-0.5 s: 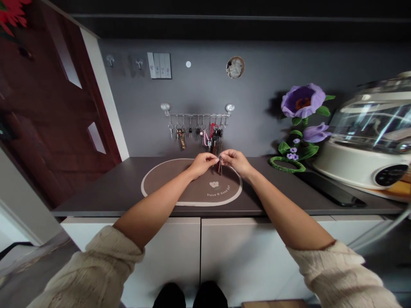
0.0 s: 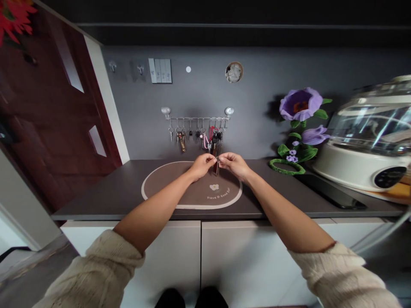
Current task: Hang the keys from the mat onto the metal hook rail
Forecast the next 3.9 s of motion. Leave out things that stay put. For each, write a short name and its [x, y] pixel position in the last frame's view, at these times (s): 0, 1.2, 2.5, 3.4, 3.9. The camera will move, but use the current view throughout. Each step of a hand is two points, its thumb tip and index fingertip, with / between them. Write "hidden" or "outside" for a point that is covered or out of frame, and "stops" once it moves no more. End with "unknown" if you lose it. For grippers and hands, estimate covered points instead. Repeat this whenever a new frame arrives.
keys with red tag: [216, 168] [228, 137] [228, 134] [224, 134] [220, 134]
left hand: [217, 160]/[216, 161] [211, 158]/[211, 160] [210, 158]/[211, 159] [204, 156]/[186, 131] [172, 188]/[153, 149]
right hand: [220, 159]/[220, 158] [230, 133]/[231, 134] [228, 131]/[227, 132] [215, 143]/[227, 124] [201, 178]/[222, 145]

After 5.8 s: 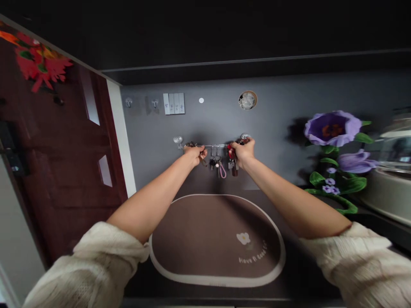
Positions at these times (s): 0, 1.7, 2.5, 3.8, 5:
keys with brown fob: [202, 159] [179, 219] [171, 221] [177, 217] [177, 209]
keys with pink loop strap: [221, 169] hidden [215, 221] stops
black key bunch with red strap: [232, 160] [240, 220] stops
left hand: [205, 144]/[199, 144] [187, 199]/[181, 200] [175, 177]/[173, 193] [185, 203]/[185, 204] [182, 189]/[182, 188]

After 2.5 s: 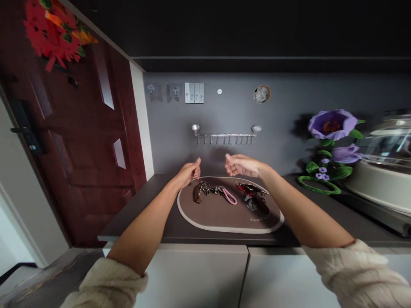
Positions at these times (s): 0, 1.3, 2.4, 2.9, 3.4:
keys with brown fob: [197, 193] [196, 194] [197, 187] [204, 186] [206, 183]
left hand: [200, 159]/[197, 173] [203, 183]/[202, 184] [201, 171]/[200, 170] [200, 173]/[205, 167] [201, 166]/[202, 165]
right hand: [228, 157]/[230, 169] [208, 181]/[207, 179] [204, 175]/[200, 174] [205, 171]/[202, 172] [207, 168]/[202, 168]

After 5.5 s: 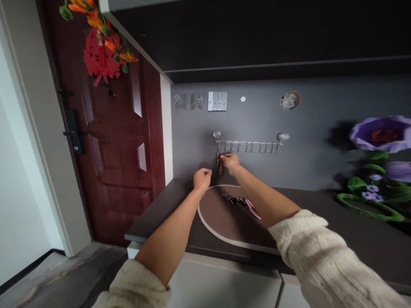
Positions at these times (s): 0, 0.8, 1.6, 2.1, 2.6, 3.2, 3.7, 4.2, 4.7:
small silver key on ring: [224, 194] [224, 194] [221, 193] [225, 187] [226, 185] [232, 173] [228, 156] [225, 157] [226, 159]
left hand: [211, 171]/[212, 173] [221, 190]/[221, 190] [219, 184]/[220, 187] [220, 180]/[221, 181] [222, 178]/[223, 180] [219, 177]/[222, 179] stops
right hand: [220, 156]/[220, 157] [229, 191]/[226, 192] [228, 192]/[226, 192] [225, 182]/[224, 182] [226, 180]/[227, 181] [233, 168]/[233, 170] [230, 151]/[230, 152] [228, 154]/[227, 153] [229, 156]/[227, 155]

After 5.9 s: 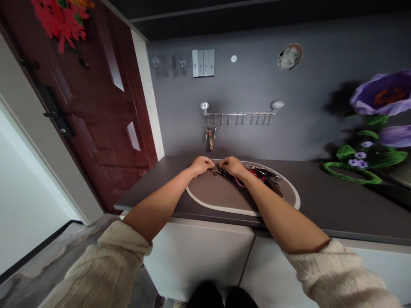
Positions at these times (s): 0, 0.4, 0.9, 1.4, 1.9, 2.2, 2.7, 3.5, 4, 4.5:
bunch of silver keys: [215, 171] [212, 168] [214, 162] [215, 162] [216, 159] [219, 151] [224, 133] stops
left hand: [214, 165]/[215, 166] [213, 159]/[213, 160] [212, 153]/[212, 153] [213, 153]/[214, 153] [214, 153]/[214, 153] [212, 153]/[213, 154] [213, 157]/[214, 160] stops
right hand: [221, 167]/[219, 168] [220, 167]/[218, 167] [216, 156]/[215, 156] [216, 155]/[215, 156] [219, 153]/[219, 155] [222, 147]/[223, 149] [227, 128]/[228, 128] [225, 128]/[225, 128] [224, 131]/[226, 129] [225, 150]/[225, 147]

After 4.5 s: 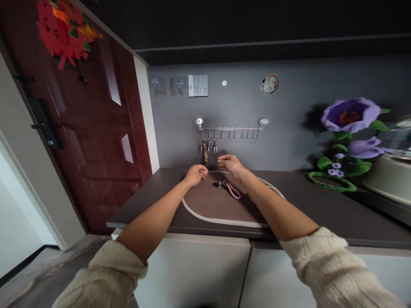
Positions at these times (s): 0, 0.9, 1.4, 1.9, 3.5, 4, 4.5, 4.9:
black-headed keys: [216, 185] [217, 185] [213, 181] [217, 172] [224, 146] stops
left hand: [207, 172]/[208, 173] [207, 175]/[208, 174] [210, 172]/[211, 173] [210, 171]/[212, 172] [213, 167]/[213, 169] [219, 172]/[219, 171] [221, 181]/[222, 184] [221, 179]/[222, 184]
right hand: [219, 162]/[219, 159] [216, 182]/[216, 182] [214, 174]/[216, 175] [219, 165]/[219, 167] [224, 138]/[221, 141] [228, 165]/[227, 164] [229, 180]/[227, 181] [229, 181]/[227, 182]

